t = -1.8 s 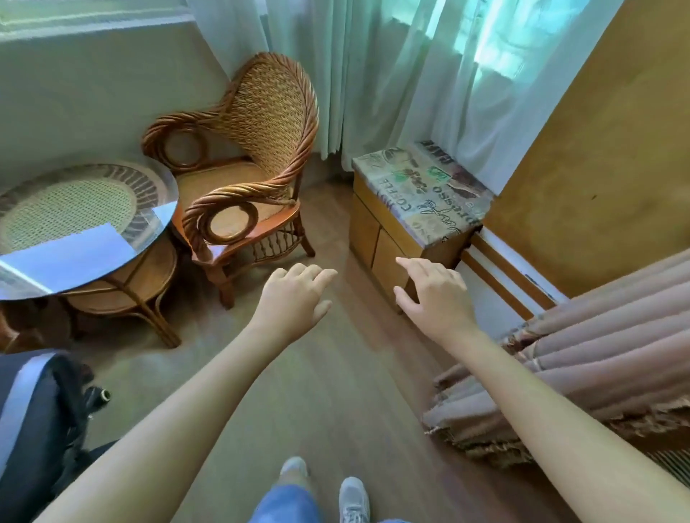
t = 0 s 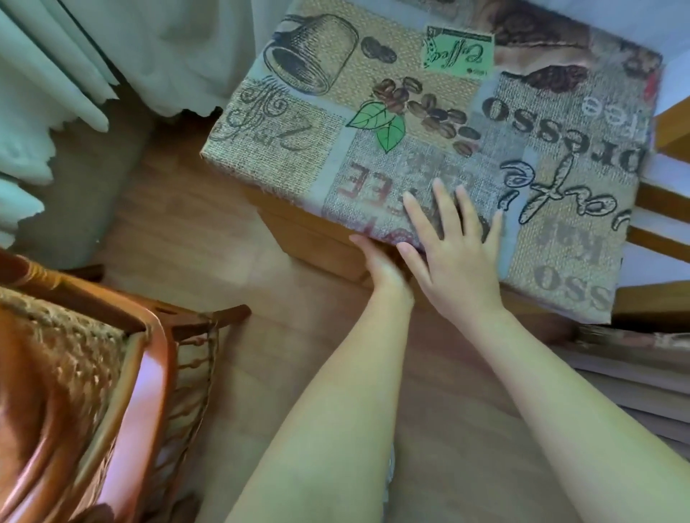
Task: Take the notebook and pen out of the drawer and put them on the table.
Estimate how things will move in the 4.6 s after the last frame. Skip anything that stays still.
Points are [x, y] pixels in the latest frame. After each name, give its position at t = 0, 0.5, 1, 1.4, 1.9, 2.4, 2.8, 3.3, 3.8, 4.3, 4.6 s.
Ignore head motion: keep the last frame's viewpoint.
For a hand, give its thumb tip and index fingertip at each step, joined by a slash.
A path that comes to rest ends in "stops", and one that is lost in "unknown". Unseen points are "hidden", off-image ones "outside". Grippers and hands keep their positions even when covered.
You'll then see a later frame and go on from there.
wooden drawer: [379, 248] [380, 269] [380, 298] [385, 299] [376, 319] stops
brown leather notebook: hidden hidden [366, 269] [366, 269] [366, 269] [368, 267] [363, 265] [365, 273] [374, 278] [377, 297] [387, 332]
slim white pen: hidden hidden [408, 291] [408, 291] [408, 291] [408, 291] hidden hidden hidden [432, 295] [445, 328]
right hand: [403, 241]/[412, 197] [409, 235]/[411, 192] [408, 238]/[413, 192] [406, 247]/[416, 197] [408, 254]/[419, 205] [374, 320]/[405, 280] [359, 302]/[389, 257] [380, 295]/[396, 259] [395, 293]/[408, 263] [401, 320]/[415, 288] [407, 353]/[422, 317]

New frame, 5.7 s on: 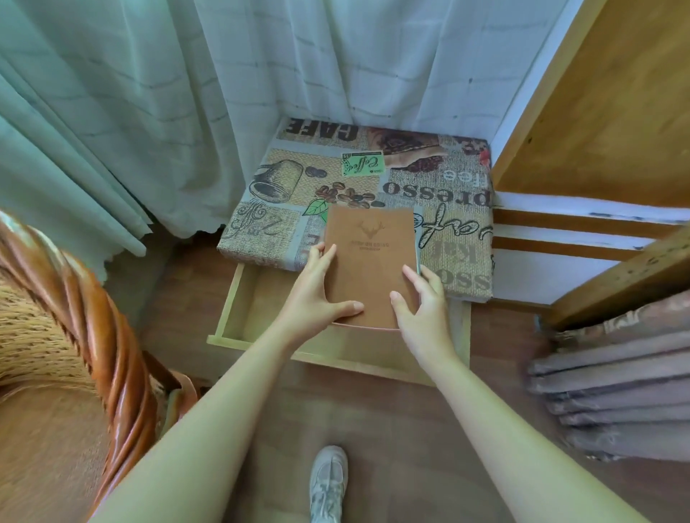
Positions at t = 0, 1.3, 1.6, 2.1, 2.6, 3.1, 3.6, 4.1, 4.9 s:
wooden drawer: [343, 332] [343, 332] [343, 332] [339, 332] [340, 325] [342, 301] [342, 286] [339, 283] hidden
brown leather notebook: [371, 266] [373, 214] stops
slim white pen: [417, 262] [413, 229] [413, 229] [413, 229] [413, 229] [413, 229] [413, 229] [413, 229] [416, 215]
left hand: [364, 308]/[334, 243] [379, 232]/[382, 208] [378, 235]/[382, 212] [371, 238]/[381, 220] [371, 239]/[381, 220] [366, 238]/[378, 223] [364, 235]/[372, 224] [364, 235]/[371, 227] [383, 230]/[368, 195]
right hand: [395, 291]/[404, 265] [384, 268]/[384, 244] [339, 318]/[349, 288] [335, 364]/[334, 340] [347, 354]/[325, 338] [349, 310]/[357, 265] [353, 290]/[376, 237] [357, 290]/[376, 240] [414, 223]/[412, 211]

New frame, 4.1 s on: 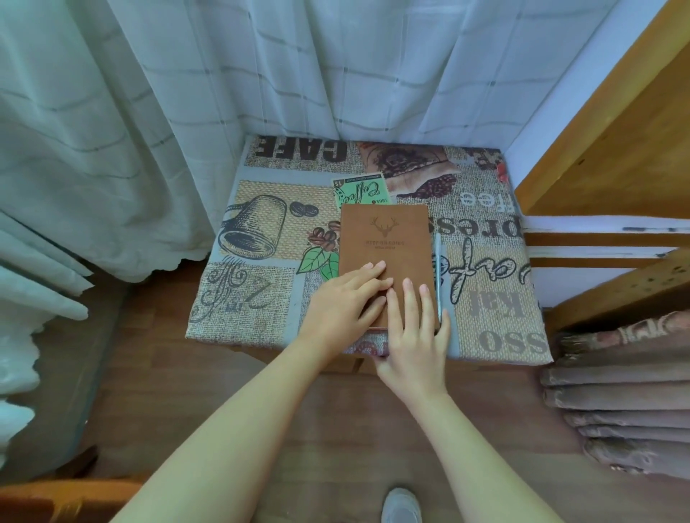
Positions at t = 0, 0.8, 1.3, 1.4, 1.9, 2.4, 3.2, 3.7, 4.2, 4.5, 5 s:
brown leather notebook: [387, 264] [388, 267] [388, 265] [390, 263] [397, 257] [463, 222] hidden hidden hidden hidden hidden
slim white pen: [439, 279] [440, 259] [439, 260] [441, 260] [445, 264] [560, 234] hidden hidden hidden hidden hidden
left hand: [385, 298]/[389, 283] [405, 286]/[379, 240] [390, 277]/[369, 237] [386, 271]/[361, 227] [379, 259]/[353, 212] [423, 221]/[390, 145] unknown
right hand: [379, 363]/[396, 298] [440, 269]/[433, 253] [437, 274]/[434, 259] [438, 272]/[435, 255] [447, 266]/[443, 241] [556, 219]/[556, 186] unknown

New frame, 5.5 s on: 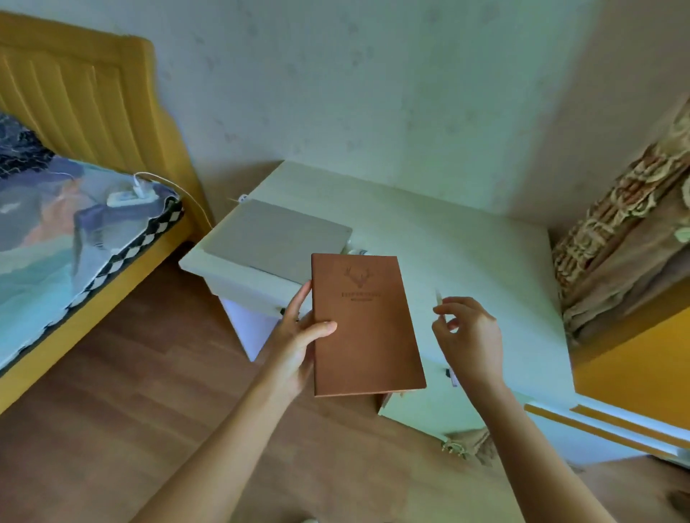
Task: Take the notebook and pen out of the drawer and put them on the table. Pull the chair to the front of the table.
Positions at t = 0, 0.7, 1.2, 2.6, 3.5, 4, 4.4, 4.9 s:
brown leather notebook: [364, 322] [410, 268] [410, 283] stops
slim white pen: [446, 338] [458, 280] [451, 288] [447, 294] stops
left hand: [337, 328]/[318, 282] [400, 264]/[390, 241] [395, 278]/[390, 257] [420, 260]/[426, 247] [499, 334]/[515, 321] outside outside outside
right hand: [445, 320]/[434, 312] [456, 274]/[449, 271] [451, 282]/[446, 279] [458, 275]/[457, 265] [557, 394]/[573, 385] outside outside outside

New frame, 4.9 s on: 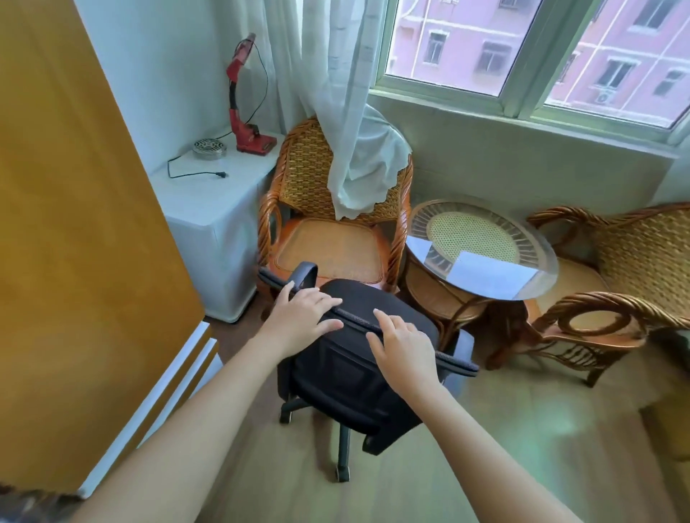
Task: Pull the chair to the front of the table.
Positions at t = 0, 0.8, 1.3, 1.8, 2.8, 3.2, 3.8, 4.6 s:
black office chair: [361, 350] [371, 412] outside outside outside outside hidden hidden
left hand: [339, 320]/[339, 296] [345, 400]/[341, 383] outside outside unknown
right hand: [370, 331]/[377, 306] [388, 425]/[390, 401] outside outside unknown

